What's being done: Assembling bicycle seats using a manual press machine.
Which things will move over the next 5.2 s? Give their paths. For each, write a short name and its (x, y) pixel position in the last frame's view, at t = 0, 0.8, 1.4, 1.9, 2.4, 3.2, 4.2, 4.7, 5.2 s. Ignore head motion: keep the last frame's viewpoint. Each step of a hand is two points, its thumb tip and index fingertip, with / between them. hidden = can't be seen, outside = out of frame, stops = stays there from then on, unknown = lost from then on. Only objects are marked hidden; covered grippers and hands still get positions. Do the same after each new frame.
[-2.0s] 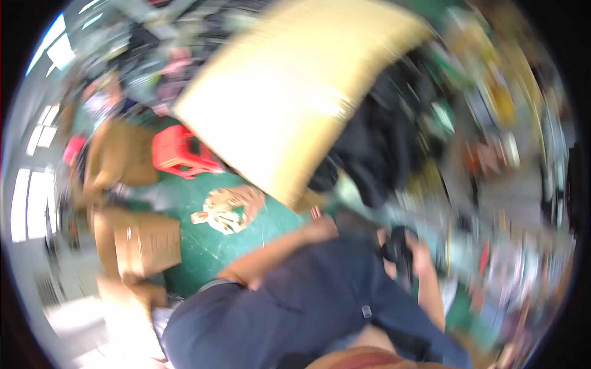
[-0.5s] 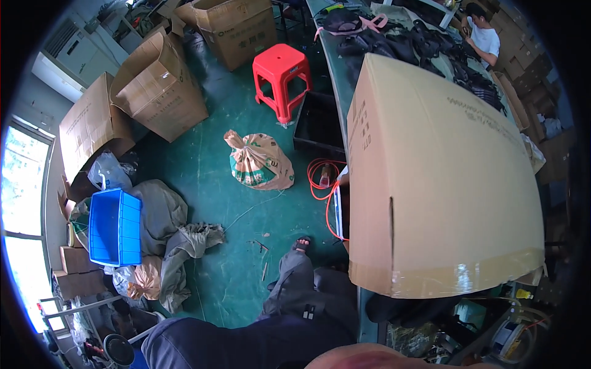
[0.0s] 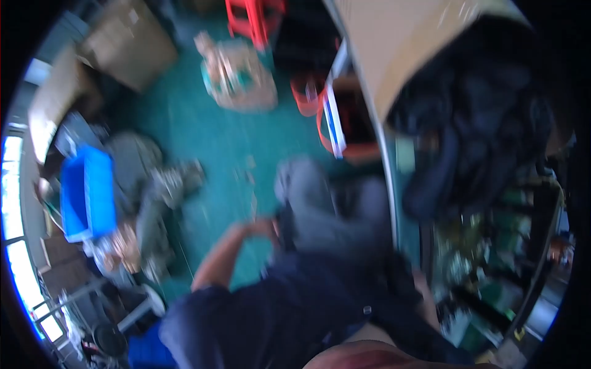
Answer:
black bicycle saddle: (399, 277) (403, 215) (414, 221) (346, 219) (374, 280) (385, 274) (408, 261) (425, 239) (428, 241)
black bicycle saddle: hidden (268, 197) (267, 199) (239, 158) (403, 198) hidden hidden hidden hidden
left hand: (274, 245)/(273, 237) (263, 207)/(260, 204) (256, 194)/(254, 194) (229, 170)/(228, 163) (378, 192)/(387, 175) outside (430, 252)/(445, 238) (436, 233)/(447, 208) (435, 242)/(455, 223)
right hand: (400, 249)/(399, 239) (408, 215)/(425, 190) (412, 221)/(428, 203) (365, 213)/(381, 194) (392, 287)/(402, 277) (401, 286)/(411, 280) (415, 360)/(433, 361) unknown

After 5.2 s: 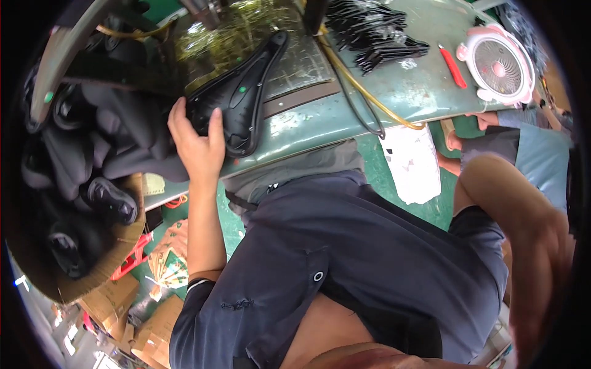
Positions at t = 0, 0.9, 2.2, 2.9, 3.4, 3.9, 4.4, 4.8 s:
black bicycle saddle: (235, 100) (273, 99) (282, 101) (277, 113) (275, 118) (268, 116) (253, 64) (241, 31)
black metal saddle rail: hidden hidden (486, 148) (307, 122) (284, 123) (278, 120) (256, 67) (243, 30)
left hand: (226, 98)/(191, 81) (239, 93)/(225, 76) (394, 179)/(401, 155) (225, 94)/(227, 84) (217, 95)/(232, 85) (221, 96)/(230, 85) (252, 88)/(241, 90) (235, 46)/(230, 52)
right hand: (546, 254)/(552, 233) (430, 51)/(422, 27) (460, 155)/(486, 134) (313, 118)/(306, 107) (290, 114)/(284, 108) (277, 108)/(274, 103) (270, 83)/(281, 46) (262, 47)/(262, 23)

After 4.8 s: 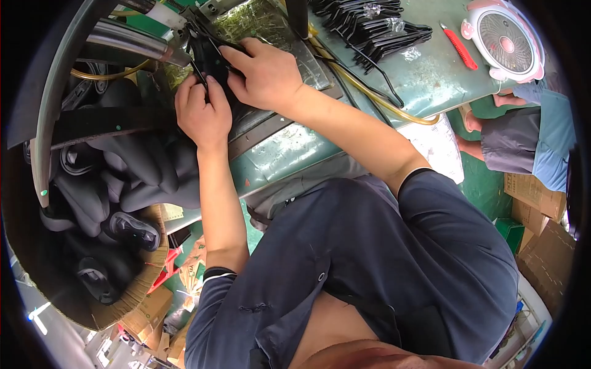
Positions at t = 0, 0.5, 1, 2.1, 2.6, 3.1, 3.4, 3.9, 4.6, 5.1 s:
black bicycle saddle: (212, 63) (231, 78) (425, 44) hidden hidden hidden hidden hidden hidden hidden
black bicycle saddle: hidden hidden hidden (106, 167) (253, 91) (284, 82) (286, 116) (277, 130) (278, 132) (267, 136)
black metal saddle rail: (212, 63) (229, 77) hidden hidden hidden hidden hidden hidden hidden hidden
black metal saddle rail: (377, 76) (377, 76) hidden (365, 68) (355, 48) (360, 92) (326, 117) (293, 151) (289, 143) (277, 139)
left hand: (211, 80)/(209, 87) (219, 89)/(197, 81) (183, 171)/(169, 160) (98, 218)/(90, 223) (350, 134)/(338, 105) (290, 107)/(256, 57) (264, 106)/(245, 88) (218, 116)/(229, 106) (209, 119)/(226, 109) (212, 117)/(230, 107)
right hand: (236, 74)/(226, 51) (235, 70)/(249, 38) (373, 60)/(371, 44) (384, 91)/(378, 56) (373, 83)/(372, 45) (381, 88)/(373, 73) (344, 103)/(336, 90) (304, 136)/(297, 129) (304, 134)/(297, 125) (274, 129)/(269, 123)

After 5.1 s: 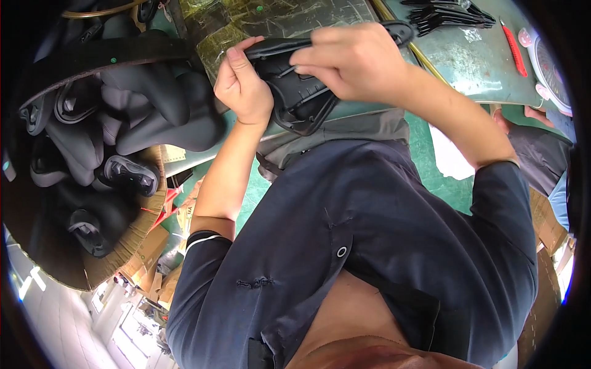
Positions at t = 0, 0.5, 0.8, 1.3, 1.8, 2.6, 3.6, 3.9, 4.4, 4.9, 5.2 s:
black bicycle saddle: (294, 78) (271, 27) (248, 9) (253, 8) (402, 89) hidden hidden hidden hidden hidden hidden
black bicycle saddle: (175, 134) (175, 134) (175, 134) (175, 134) (175, 134) (176, 129) (296, 94) (308, 86) (299, 91) (301, 93) (295, 92)
black metal saddle rail: (309, 83) (276, 30) (250, 11) (253, 6) (397, 60) hidden hidden hidden hidden hidden hidden
black metal saddle rail: hidden hidden hidden hidden hidden hidden (497, 23) (376, 72) (315, 98) (304, 100) (301, 96)
left hand: (230, 50)/(252, 41) (274, 56)/(225, 44) (247, 14)/(240, 28) (249, 12)/(214, 9) (303, 64)/(298, 38) (172, 133)/(168, 132) (273, 75)/(250, 54) (274, 65)/(255, 53) (229, 70)/(241, 59) (233, 68)/(244, 59) (236, 65)/(247, 56)
right hand: (306, 71)/(300, 64) (290, 45)/outside (276, 15)/outside (253, 7)/outside (387, 29)/outside (473, 6)/outside (508, 57)/(507, 29) (384, 98)/(376, 49) (332, 113)/(311, 76) (308, 93)/(304, 83) (296, 83)/(293, 74)

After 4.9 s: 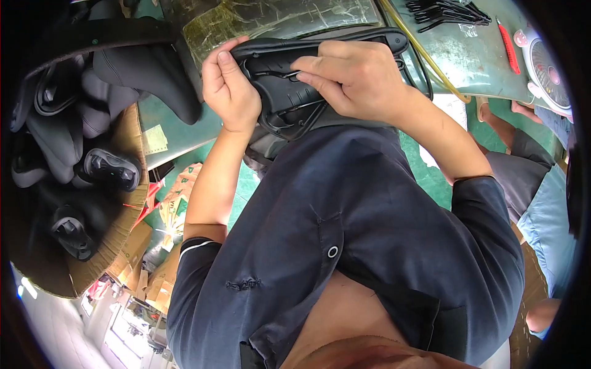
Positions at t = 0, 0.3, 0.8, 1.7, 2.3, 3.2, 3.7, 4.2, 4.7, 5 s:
black bicycle saddle: (291, 81) (285, 80) (258, 6) outside (362, 63) hidden hidden hidden hidden hidden
black bicycle saddle: (155, 74) (155, 74) (155, 74) (155, 74) (155, 74) (155, 74) (155, 74) (155, 74) (136, 87) (175, 81)
black metal saddle rail: (297, 90) (294, 86) (263, 6) outside (355, 35) hidden hidden hidden hidden hidden
left hand: (222, 53)/(234, 43) (225, 50)/(237, 40) (257, 29)/(235, 29) outside (288, 46)/(285, 23) unknown
right hand: (303, 83)/(299, 72) (291, 71)/(287, 62) (272, 17)/outside outside (380, 13)/outside unknown

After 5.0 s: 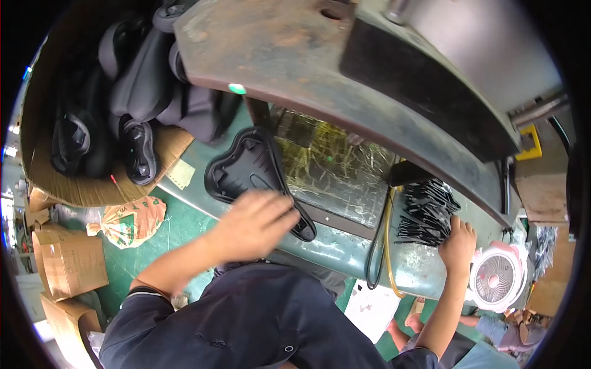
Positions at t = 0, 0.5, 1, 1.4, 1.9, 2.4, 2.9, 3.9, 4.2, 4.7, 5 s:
black bicycle saddle: (251, 175) (267, 198) (297, 222) (295, 220) (295, 222) (303, 218) (332, 153) (369, 255) (475, 198) hidden hidden
black bicycle saddle: (146, 78) (146, 78) (146, 78) (146, 78) (146, 78) (146, 78) (146, 78) (146, 78) (146, 78) (146, 72) (95, 135)
black metal saddle rail: hidden (476, 235) (346, 240) (303, 234) (294, 232) (306, 210) (334, 144) (379, 238) hidden hidden hidden
left hand: (277, 232)/(288, 210) (263, 191)/(260, 171) (288, 202)/(286, 177) (269, 183)/(276, 176) (268, 182)/(279, 179) (284, 202)/(282, 179) (319, 157)/(310, 156) (331, 223)/(338, 214) (151, 129)/(158, 97) (138, 111)/(145, 74) (56, 146)/(46, 136)
right hand: (453, 235)/(453, 217) (468, 267)/(476, 255) (346, 267)/(362, 238) (316, 235)/(316, 224) (300, 230)/(301, 221) (307, 204)/(315, 181) (338, 162)/(356, 136) (381, 222)/(392, 203) (474, 187)/(480, 183) (444, 237)/(444, 222) (440, 250)/(446, 222)

